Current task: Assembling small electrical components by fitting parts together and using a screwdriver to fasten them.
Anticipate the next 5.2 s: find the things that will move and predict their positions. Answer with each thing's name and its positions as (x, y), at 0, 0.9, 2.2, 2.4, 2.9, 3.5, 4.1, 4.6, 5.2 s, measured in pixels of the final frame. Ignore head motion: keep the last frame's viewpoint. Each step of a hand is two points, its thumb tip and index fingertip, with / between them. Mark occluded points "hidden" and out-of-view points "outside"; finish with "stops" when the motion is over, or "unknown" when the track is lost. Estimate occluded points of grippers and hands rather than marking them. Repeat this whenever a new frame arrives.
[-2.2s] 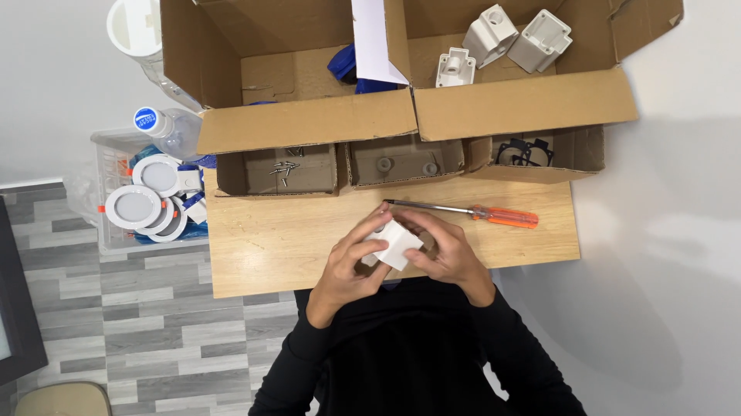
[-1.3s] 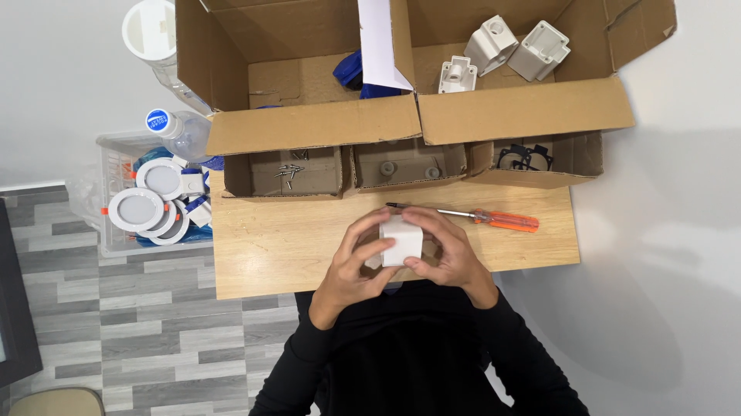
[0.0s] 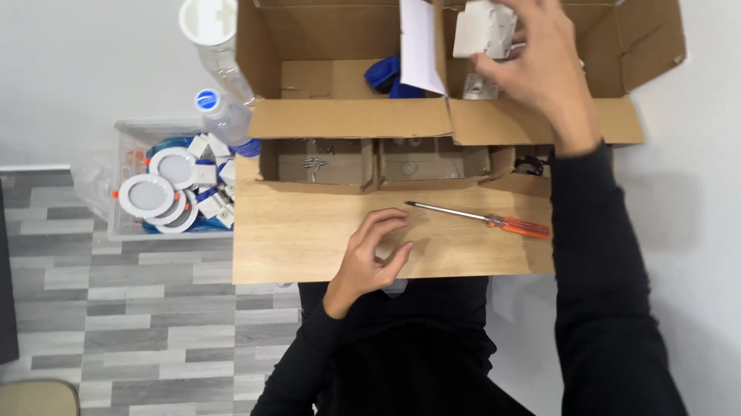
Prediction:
white plastic housing: (484, 30) hidden hidden (457, 75) stops
white socket with blue lid: hidden hidden (237, 265) (353, 267) (392, 247) (399, 252) (402, 250) stops
small white round cap: hidden hidden (248, 261) (360, 266) (383, 258) (406, 250) (408, 248) stops
left hand: (412, 243)/(407, 222) (170, 176)/(163, 168) (276, 271)/(214, 247) (384, 289)/(354, 249) (402, 257)/(408, 241) (420, 266)/(405, 239) (402, 253)/(407, 231) (406, 254)/(410, 231) (409, 255)/(415, 236)
right hand: (478, 56)/(487, 1) (500, 192)/(477, 175) (383, 275)/(378, 263) (379, 295)/(382, 251) (396, 263)/(414, 241) (398, 265)/(416, 237) (399, 261)/(413, 232) stops

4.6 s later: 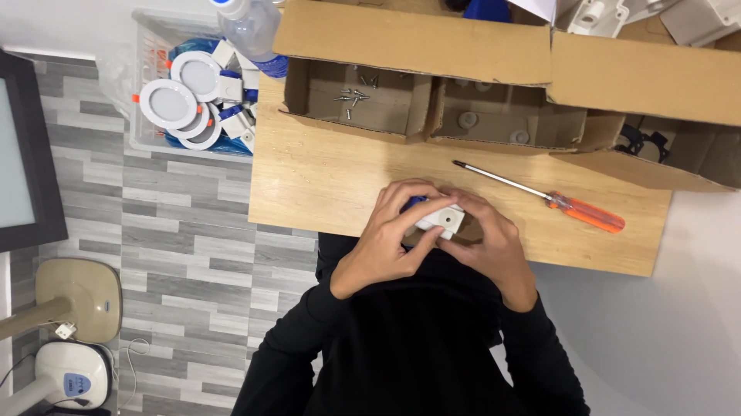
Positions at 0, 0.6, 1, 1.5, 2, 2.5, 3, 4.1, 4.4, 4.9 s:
small white round cap: (448, 218) (447, 218) (448, 219) (447, 219) (446, 219) (446, 212) (445, 203) (466, 138) (472, 120) (472, 120)
left hand: (442, 228)/(452, 202) (445, 229)/(457, 209) (444, 230)/(454, 204) (445, 234)/(450, 209) (452, 234)/(457, 210) (444, 225)/(470, 229) (458, 208)/(467, 214) (485, 141)/(496, 130) (463, 248)/(477, 253) (415, 231)/(457, 200)
right hand: (429, 233)/(454, 198) (432, 231)/(455, 195) (432, 233)/(456, 198) (431, 235)/(456, 198) (430, 235)/(454, 198) (430, 234)/(457, 196) (430, 233)/(456, 200) (432, 238)/(455, 197) (441, 249)/(471, 202) (568, 220)/(587, 206)

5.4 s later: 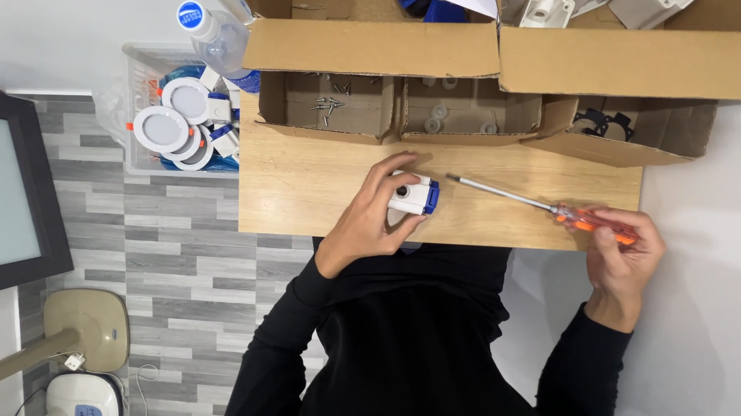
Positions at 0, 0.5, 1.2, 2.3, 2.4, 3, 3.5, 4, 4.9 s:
orange-handled screwdriver: (546, 208) (532, 228) (528, 232) (528, 231) (527, 232) (528, 230) (526, 231) (530, 228) (533, 227)
right hand: (600, 229)/(601, 217) (589, 237)/(589, 228) (592, 226)/(568, 243) (564, 250)/(573, 215) (580, 227)/(564, 227) (575, 226)/(568, 228) (574, 223)/(560, 226) (586, 227)/(571, 217) (570, 246)/(587, 234)

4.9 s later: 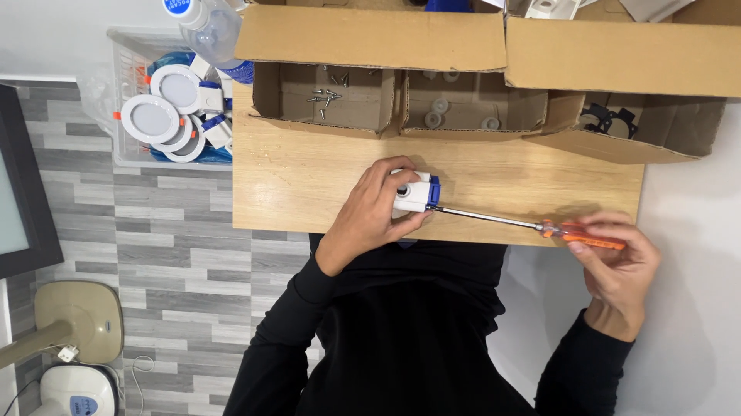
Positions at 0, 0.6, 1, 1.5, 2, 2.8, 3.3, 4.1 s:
orange-handled screwdriver: (534, 225) (531, 225) (532, 229) (532, 232) (530, 229) (547, 237) (560, 236) (561, 225)
small metal screw: (432, 208) (432, 209) (433, 209) (431, 209) (431, 209) (441, 212) (357, 99) hidden
left hand: (430, 210)/(416, 177) (430, 211)/(416, 178) (431, 211)/(416, 176) (430, 211)/(416, 176) (431, 210)/(415, 176) (439, 212)/(440, 206) (364, 106)/(346, 106) (438, 219)/(429, 177)
right hand: (570, 245)/(588, 233) (573, 245)/(583, 222) (574, 243)/(581, 231) (579, 229)/(576, 226) (581, 231)/(567, 226) (589, 266)/(602, 246) (606, 267)/(619, 255) (632, 241)/(629, 237)

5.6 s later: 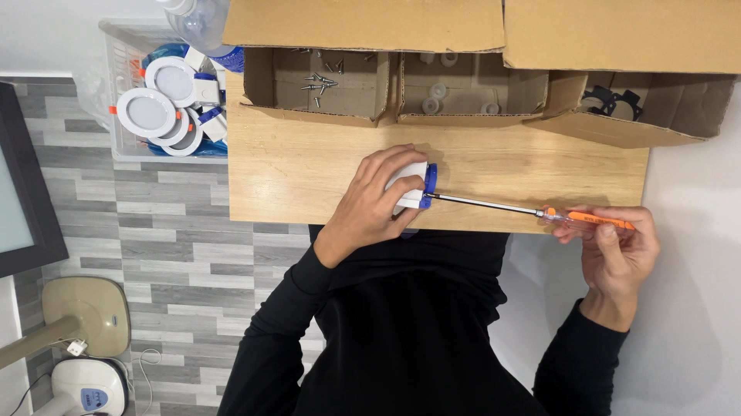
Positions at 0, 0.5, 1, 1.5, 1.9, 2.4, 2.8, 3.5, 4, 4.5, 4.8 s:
left hand: (427, 199)/(423, 184) (434, 207)/(431, 180) (436, 208)/(438, 174) (436, 209)/(438, 175) (437, 208)/(437, 174) (438, 208)/(439, 174) (438, 207)/(438, 173) (436, 206)/(438, 174) (437, 212)/(436, 175) (423, 203)/(436, 175) (424, 200)/(436, 175)
right hand: (604, 225)/(598, 217) (591, 226)/(574, 217) (561, 244)/(574, 233) (557, 238)/(572, 226) (562, 233)/(570, 218) (566, 224)/(564, 214) (592, 214)/(568, 210) (578, 216)/(570, 215) (588, 212)/(570, 217) (573, 237)/(581, 212) (573, 228)/(578, 218)

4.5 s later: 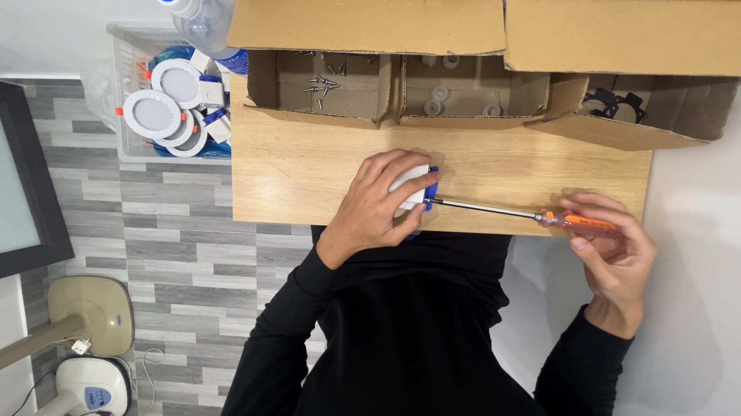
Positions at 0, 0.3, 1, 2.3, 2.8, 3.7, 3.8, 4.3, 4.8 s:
orange-handled screwdriver: (531, 215) (530, 222) (544, 221) (515, 170) (515, 169) (510, 174) (506, 175) (498, 181) (503, 175)
left hand: (424, 204)/(437, 177) (425, 201)/(437, 176) (436, 200)/(437, 193) (391, 262)/(410, 242) (377, 234)/(388, 226) (542, 327)/(555, 317) (544, 334)/(559, 325) (387, 261)/(392, 260) (343, 241)/(319, 218)
right hand: (574, 239)/(582, 214) (575, 230)/(580, 220) (586, 243)/(607, 246) (544, 185)/(561, 186) (541, 185)/(557, 184) (534, 192)/(552, 185) (534, 194)/(550, 190) (525, 198)/(538, 193) (530, 191)/(541, 179)

